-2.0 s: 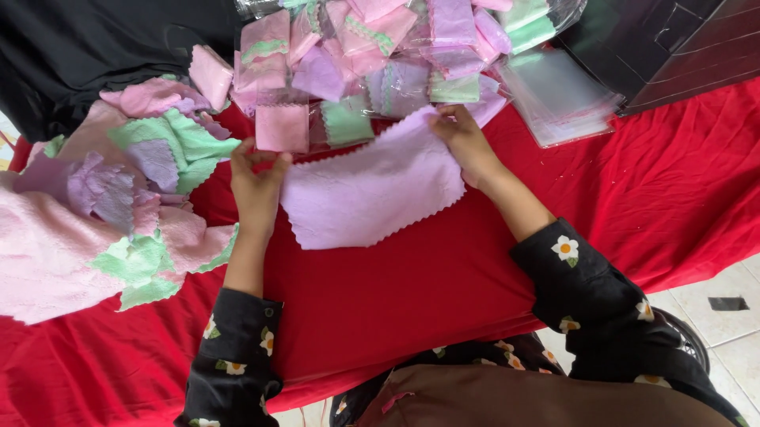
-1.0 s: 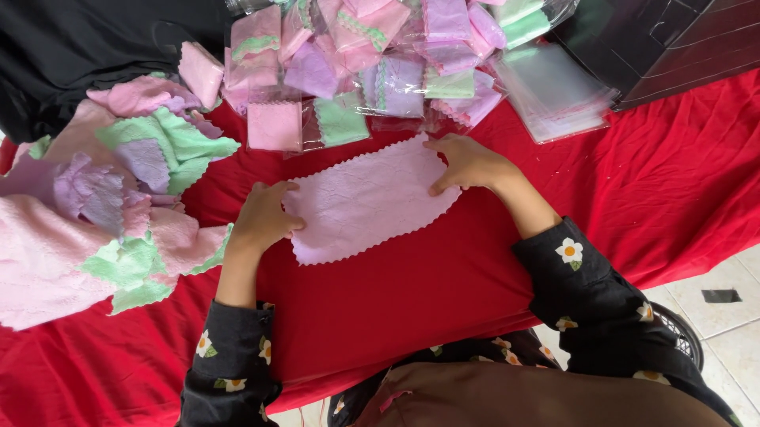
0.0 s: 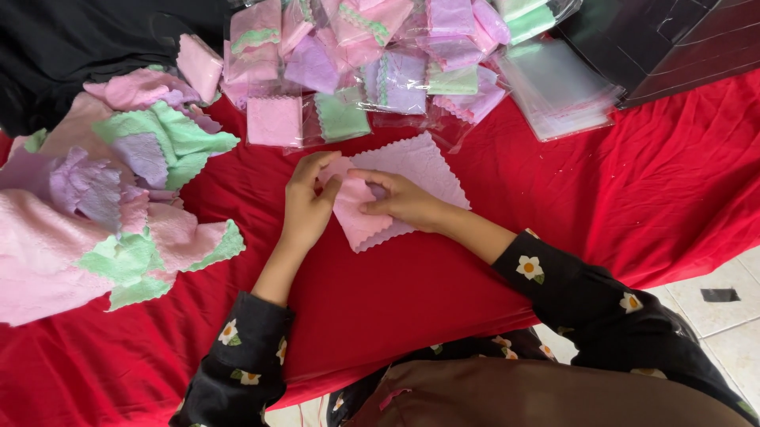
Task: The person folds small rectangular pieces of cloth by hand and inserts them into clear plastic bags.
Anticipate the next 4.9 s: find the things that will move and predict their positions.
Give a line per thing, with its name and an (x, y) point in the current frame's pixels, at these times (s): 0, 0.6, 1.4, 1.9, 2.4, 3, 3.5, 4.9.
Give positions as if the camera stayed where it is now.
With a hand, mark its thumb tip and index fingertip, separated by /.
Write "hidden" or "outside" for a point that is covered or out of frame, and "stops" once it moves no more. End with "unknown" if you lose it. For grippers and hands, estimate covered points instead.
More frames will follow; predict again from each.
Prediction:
pink and lilac two-sided cloth: (392, 190) (392, 187) (394, 187) (395, 191) (394, 192) (398, 191) (394, 188) (361, 198)
left hand: (337, 176)/(339, 152) (369, 200)/(358, 172) (376, 199)/(353, 169) (377, 195)/(360, 168) (373, 198)/(353, 172) (395, 204)/(374, 174) (404, 201)/(383, 170) (339, 174)/(345, 166)
right hand: (361, 207)/(352, 170) (367, 222)/(359, 165) (366, 230)/(363, 166) (369, 228)/(370, 167) (371, 225)/(371, 169) (426, 195)/(467, 195) (432, 206)/(441, 199) (366, 240)/(361, 235)

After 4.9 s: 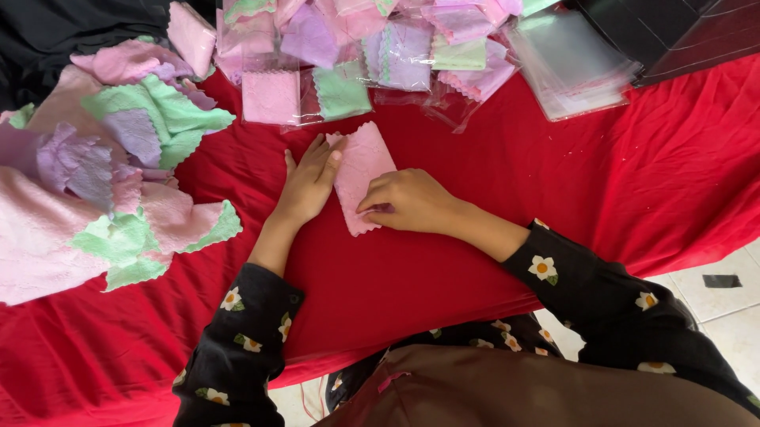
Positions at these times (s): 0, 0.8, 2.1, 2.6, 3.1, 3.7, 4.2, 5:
pink and lilac two-sided cloth: (362, 176) (359, 169) (364, 170) (369, 167) (373, 167) (373, 166) (378, 165) (386, 169)
left hand: (340, 150)/(346, 142) (396, 207)/(382, 162) (359, 191)/(361, 160) (385, 211)/(378, 143) (353, 156)/(359, 144) (346, 151)/(348, 134) (388, 183)/(378, 147) (392, 187)/(385, 151)
right hand: (368, 218)/(362, 213) (356, 204)/(335, 167) (373, 202)/(356, 188) (382, 170)/(386, 175) (378, 148)/(373, 143) (382, 141)/(376, 141) (437, 91)/(421, 79) (562, 57)/(590, 37)

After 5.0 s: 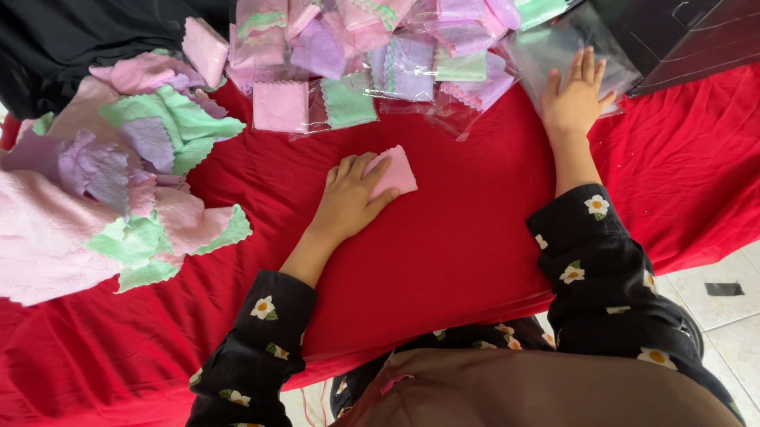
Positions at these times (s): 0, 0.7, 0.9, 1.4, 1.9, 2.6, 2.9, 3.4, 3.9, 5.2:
pink and lilac two-sided cloth: (388, 174) (368, 177) (369, 181) (370, 182) (370, 178) (384, 175) (386, 158) (382, 157) (383, 148) (400, 123)
clear plastic bag: (568, 65) (331, 133) (341, 133) (334, 143) (298, 133) (298, 132) (291, 131) (302, 138) (317, 143) (334, 149)
left hand: (394, 191)/(388, 157) (349, 152)/(324, 121) (357, 168)/(328, 121) (368, 172)/(322, 121) (330, 149)/(298, 121) (319, 145)/(317, 139) (320, 144)/(319, 140) (340, 149)/(329, 130) (348, 153)/(342, 126) (366, 164)/(366, 134)
right hand: (556, 68)/(583, 49) (361, 200)/(347, 146) (371, 194)/(359, 144) (371, 186)/(356, 141) (374, 174)/(369, 141) (384, 178)/(384, 161) (386, 141)/(387, 137) (385, 141)/(385, 133) (373, 165)/(390, 131) (392, 139)/(420, 114)

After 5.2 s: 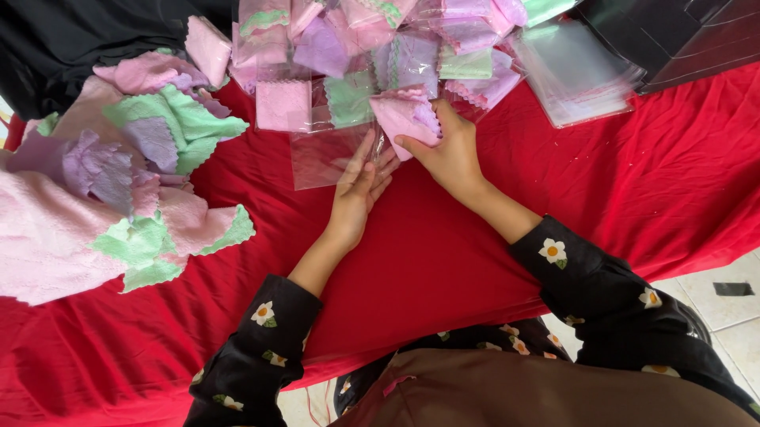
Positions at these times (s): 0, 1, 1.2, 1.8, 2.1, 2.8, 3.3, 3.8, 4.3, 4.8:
pink and lilac two-sided cloth: (405, 122) (404, 127) (396, 129) (386, 138) (381, 142) (386, 143) (379, 144) (375, 155) (370, 154) (368, 156)
clear plastic bag: (338, 148) (331, 152) (321, 152) (312, 125) (308, 128) (316, 131) (310, 128) (307, 138) (314, 140) (314, 139)
left hand: (370, 163)/(370, 133) (372, 161)/(367, 128) (368, 161)/(359, 130) (365, 160)/(352, 128) (370, 164)/(369, 141) (370, 158)/(381, 147) (373, 157)/(375, 142) (355, 156)/(349, 122) (359, 159)/(359, 134) (360, 160)/(364, 146)
right hand: (397, 139)/(426, 113) (391, 134)/(407, 117) (411, 116)/(401, 119) (389, 154)/(385, 145) (399, 126)/(375, 141) (372, 175)/(386, 151) (384, 150)/(376, 148) (385, 145)/(369, 154) (386, 144)/(368, 158) (391, 138)/(365, 158)

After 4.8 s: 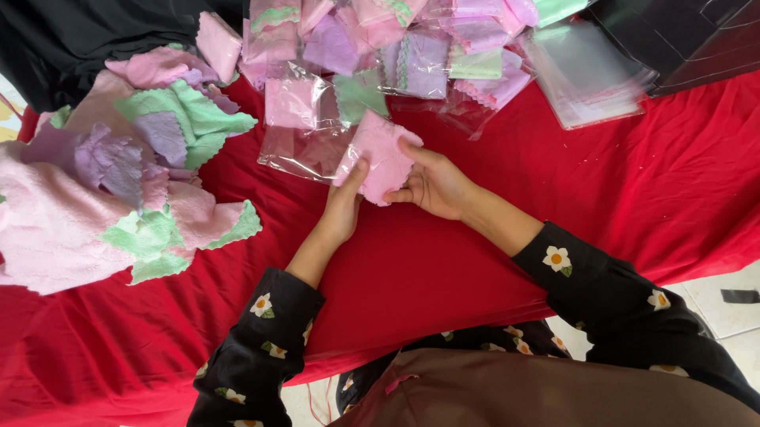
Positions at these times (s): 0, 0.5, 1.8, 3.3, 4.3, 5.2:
pink and lilac two-sided cloth: (376, 155) (379, 154) (359, 145) (390, 168) (563, 49) outside
clear plastic bag: (323, 138) (333, 142) (341, 135) (405, 193) (583, 59) outside
green and lilac two-sided cloth: (184, 121) (184, 121) (184, 121) (184, 121) (183, 119) (377, 199)
left hand: (368, 159)/(373, 145) (400, 177)/(385, 147) (382, 169)/(372, 141) (380, 164)/(384, 162) (258, 146)/(220, 139) (426, 239)/(435, 234)
right hand: (400, 137)/(373, 157) (398, 139)/(383, 154) (393, 154)/(391, 163) (418, 130)/(407, 116) (428, 148)/(437, 109) outside

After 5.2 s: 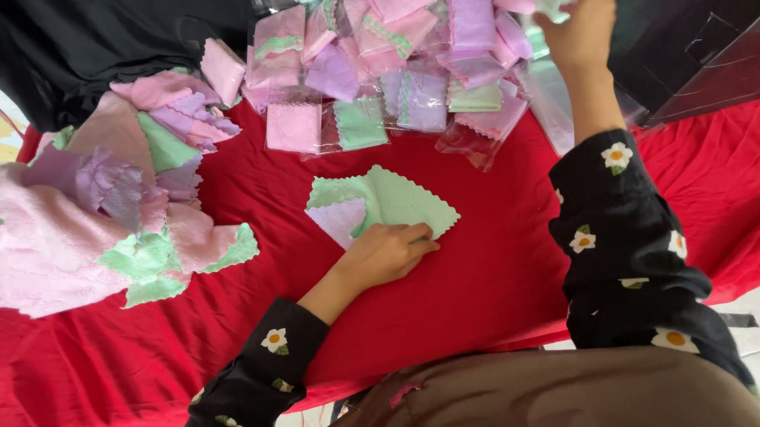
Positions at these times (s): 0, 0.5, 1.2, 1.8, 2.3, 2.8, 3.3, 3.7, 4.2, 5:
green and lilac two-sided cloth: (380, 206) (381, 210) (400, 188) (395, 181) (387, 188) (400, 180) (412, 179) (418, 177) stops
left hand: (425, 249)/(433, 243) (356, 194)/(345, 190) (336, 184)/(307, 176) (366, 199)/(364, 204) (333, 194)/(307, 184) (350, 155)/(321, 130) (373, 176)/(376, 161) (398, 193)/(384, 166) (401, 165)/(379, 151) (403, 186)/(373, 160)
right hand: (534, 14)/outside (381, 183)/(390, 177) (447, 178)/(450, 155) (445, 183)/(448, 147) (384, 208)/(376, 162) (385, 159)/(383, 147) (384, 186)/(389, 152) (394, 196)/(402, 152) (398, 199)/(407, 151) (450, 182)/(491, 187)

